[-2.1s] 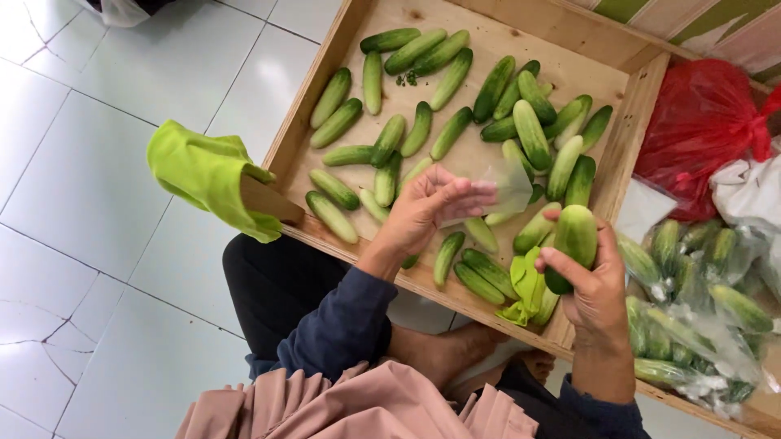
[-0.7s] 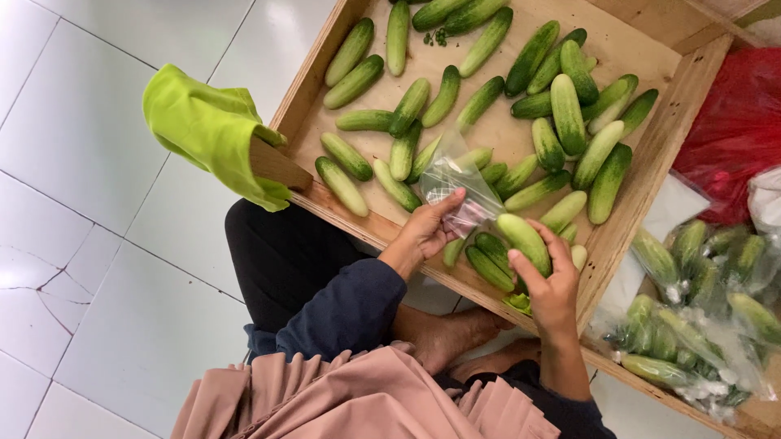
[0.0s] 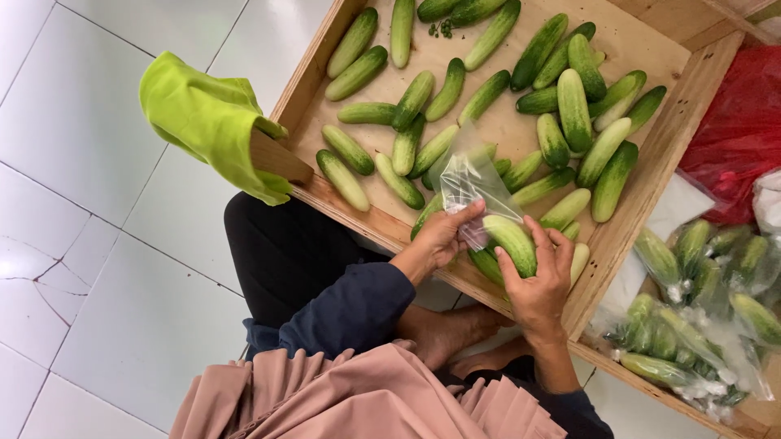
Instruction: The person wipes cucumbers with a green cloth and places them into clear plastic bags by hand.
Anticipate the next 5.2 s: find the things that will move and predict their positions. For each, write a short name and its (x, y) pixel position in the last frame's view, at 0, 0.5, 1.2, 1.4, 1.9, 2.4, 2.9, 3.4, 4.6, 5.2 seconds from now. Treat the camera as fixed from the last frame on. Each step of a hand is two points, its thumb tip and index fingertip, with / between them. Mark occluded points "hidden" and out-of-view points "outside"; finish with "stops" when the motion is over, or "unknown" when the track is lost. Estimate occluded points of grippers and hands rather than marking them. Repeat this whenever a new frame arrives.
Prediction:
plump green cucumber: (511, 244) (517, 248) (518, 243) (515, 243) (505, 233) (487, 222) (474, 210) (510, 240) (547, 229) (512, 237)
clear plastic bag: (473, 189) (489, 200) (494, 208) (482, 209) (475, 197) (479, 202) (487, 217) (535, 239) (588, 182) (531, 192)
left hand: (482, 202)/(480, 213) (505, 225)/(502, 228) (488, 220)/(495, 234) (508, 239)/(515, 252) (499, 220)/(502, 233) (505, 220)/(510, 242) (505, 223)/(524, 245) (504, 268)/(518, 214) (506, 256)/(510, 234) (526, 200)/(538, 195)
right hand: (501, 247)/(531, 218) (539, 240)/(539, 212) (562, 236)/(538, 226) (562, 237)/(534, 229) (496, 259)/(530, 218) (508, 253)/(525, 234) (527, 250)/(533, 251) (582, 229)/(586, 227) (551, 234)/(584, 198) (502, 249)/(532, 209)

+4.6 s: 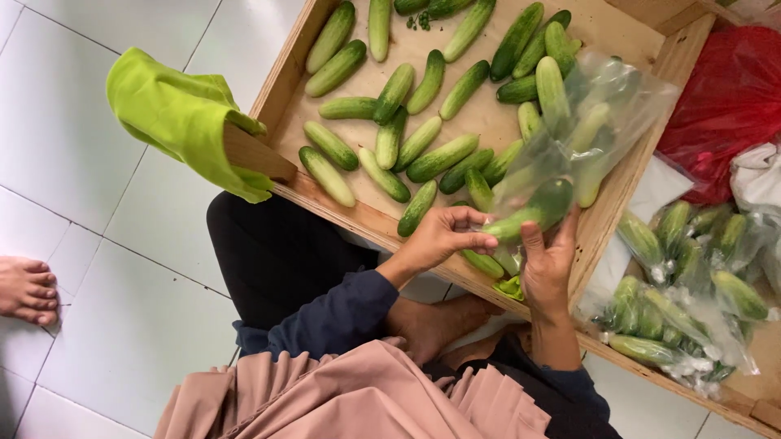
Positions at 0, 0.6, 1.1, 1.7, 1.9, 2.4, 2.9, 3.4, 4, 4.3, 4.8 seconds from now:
plump green cucumber: (531, 213) (496, 223) (474, 221) (449, 274) hidden hidden hidden hidden (440, 272) (430, 266) (428, 257)
clear plastic bag: (567, 165) (512, 178) (504, 178) (506, 223) (511, 219) (533, 224) (537, 242) (532, 217) (513, 227) (505, 234) (488, 234)
left hand: (492, 243)/(496, 221) (507, 184)/(520, 180) (479, 165)/(498, 171) (506, 268)/(492, 268) (507, 250)/(494, 258) (511, 248)/(508, 256) (508, 250)/(490, 259) (510, 238)/(499, 257) (500, 243)/(487, 264) (489, 248)/(477, 262) (483, 231)/(472, 254)
right hand: (534, 218)/(565, 181) (487, 236)/(515, 194) (466, 245)/(488, 216) (534, 201)/(540, 207) (546, 209)/(549, 204) (579, 213)/(581, 209) (563, 209)/(568, 204) (506, 221)/(503, 211) (652, 213)/(660, 198) (500, 250)/(475, 216) (557, 223)/(549, 217)

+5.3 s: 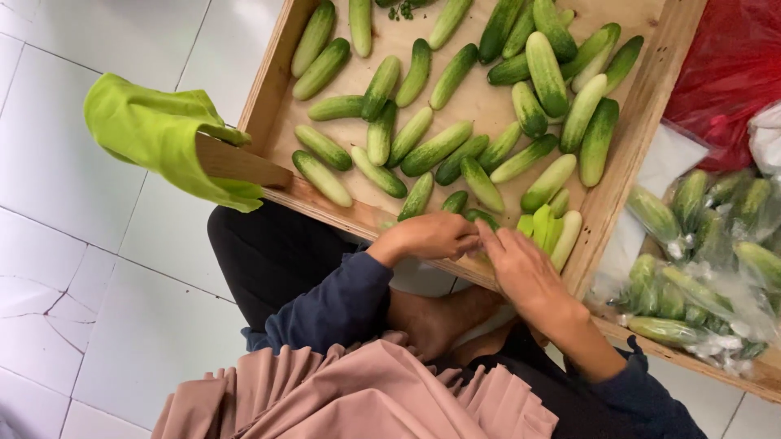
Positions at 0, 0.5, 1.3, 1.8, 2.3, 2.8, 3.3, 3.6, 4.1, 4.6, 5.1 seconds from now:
plump green cucumber: hidden hidden (484, 224) hidden hidden hidden (466, 243) (465, 243) (461, 243) (462, 246) hidden
clear plastic bag: (473, 240) (483, 244) (486, 218) (497, 223) (488, 223) (485, 220) (471, 236) (471, 236) (470, 236) (469, 240) (487, 223)
left hand: (482, 237)/(472, 255) (494, 236)/(504, 222) (492, 207)/(503, 182) (483, 208)/(484, 198) (492, 231)/(485, 218) (491, 218)/(484, 212) (485, 214)/(479, 213) (479, 209)/(479, 209) (484, 212)/(486, 213) (487, 230)/(491, 226) (486, 224)/(490, 217)
right hand: (491, 250)/(482, 232) (507, 231)/(506, 255) (504, 205)/(497, 208) (487, 219)/(487, 212) (492, 219)/(489, 213) (492, 222)/(497, 210) (492, 227)/(521, 191) (509, 231)/(538, 188) (494, 228)/(541, 185) (488, 229)/(524, 182) (493, 224)/(516, 181)

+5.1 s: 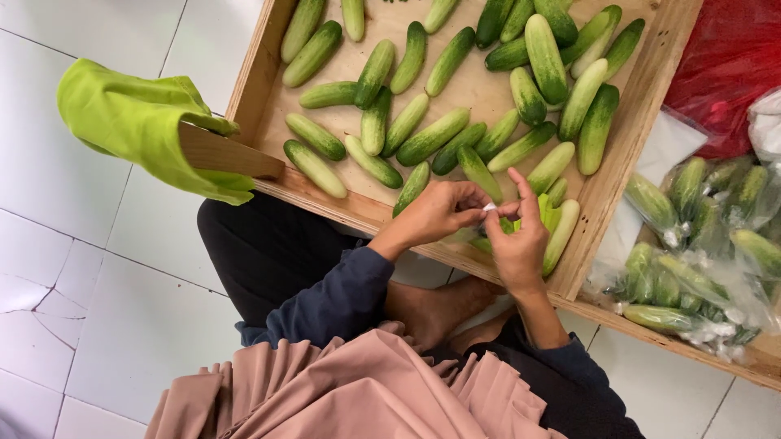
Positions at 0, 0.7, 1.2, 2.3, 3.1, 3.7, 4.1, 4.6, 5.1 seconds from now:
plump green cucumber: hidden hidden (463, 228) (491, 227) (653, 251) (751, 300) (735, 298) stops
clear plastic bag: (486, 215) (486, 215) (473, 224) (499, 228) (660, 258) (756, 305) (739, 301) (739, 298) (738, 294)
left hand: (485, 215)/(488, 208) (488, 217)/(491, 205) (487, 206)/(490, 200) (478, 245)/(493, 211) (649, 242)/(652, 216) (731, 278)/(746, 277) (698, 287)/(719, 281) (682, 299)/(718, 298) (688, 268)/(726, 270)
right hand: (491, 215)/(515, 171) (490, 212)/(527, 169) (488, 215)/(496, 192) (536, 212)/(531, 201) (696, 286)/(697, 281) outside (774, 320)/outside (756, 314)/outside outside

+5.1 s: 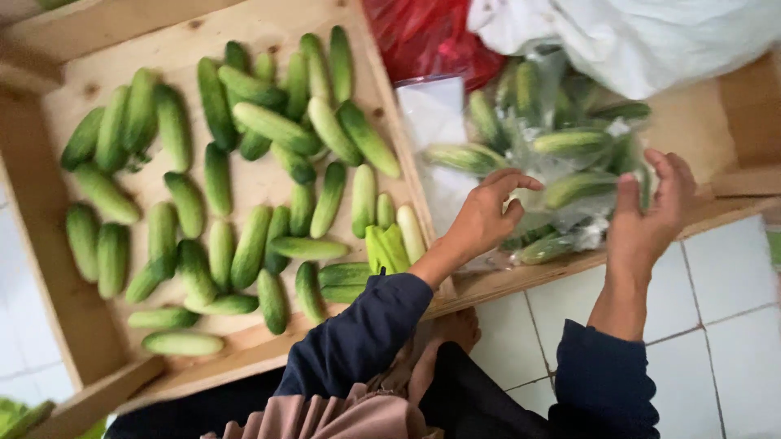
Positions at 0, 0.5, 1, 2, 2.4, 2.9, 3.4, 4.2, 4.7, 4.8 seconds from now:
small green wiping cloth: (387, 249) (387, 249) (395, 254) (428, 258) (416, 260) (413, 259) (415, 257) (293, 276) (291, 270) (299, 244)
slender green cucumber: (345, 293) (345, 293) (345, 293) (345, 293) (363, 294) (377, 286) (329, 317) (318, 246) (335, 275) (338, 280)
left hand: (512, 206)/(538, 188) (344, 252)/(353, 232) (313, 284)/(318, 266) (322, 271)/(330, 258) (354, 287)/(361, 284) (378, 285)/(379, 280) (333, 315)/(343, 262) (289, 237)/(318, 211) (289, 240)/(314, 215) (295, 243)/(316, 221)
right hand: (628, 175)/(647, 156) (383, 251)/(376, 232) (403, 261)/(388, 226) (443, 248)/(430, 219) (430, 250)/(417, 223) (428, 249)/(411, 215) (433, 244)/(415, 214) (290, 307)/(270, 286) (290, 295)/(273, 273) (297, 265)/(283, 246)

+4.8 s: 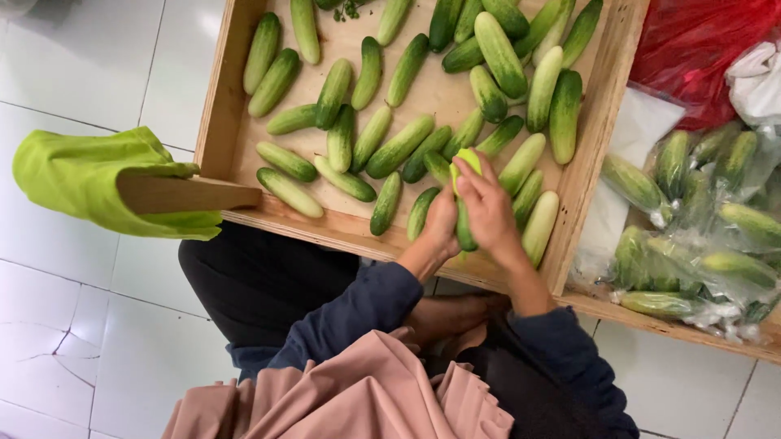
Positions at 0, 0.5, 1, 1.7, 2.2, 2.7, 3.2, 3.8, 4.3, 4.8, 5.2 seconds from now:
small green wiping cloth: (466, 167) (490, 201) (468, 192) (503, 160) (498, 161) (493, 159) (488, 203) (479, 209) (488, 172) (490, 162) (509, 173)
slender green cucumber: (465, 219) (464, 186) (485, 172) (479, 213) (483, 211) (473, 215) (479, 223) (476, 224) (478, 219) (470, 212) (494, 215)
left hand: (446, 166)/(467, 158) (433, 170)/(441, 159) (464, 170)/(490, 173) (479, 188)/(496, 194) (481, 184)/(495, 187) (473, 168)/(488, 191) (482, 187)/(484, 204) (473, 188)/(475, 205) (478, 186)/(489, 192) (472, 178)/(481, 176) (482, 190)/(501, 185)
right hand: (460, 183)/(455, 160) (490, 185)/(483, 167) (439, 209)/(434, 206) (502, 163)/(499, 144) (493, 177)/(492, 151) (488, 174)/(491, 141) (494, 162)/(477, 156) (481, 171)/(468, 173) (488, 178)/(487, 156) (473, 179)/(482, 145) (540, 147)/(532, 121)

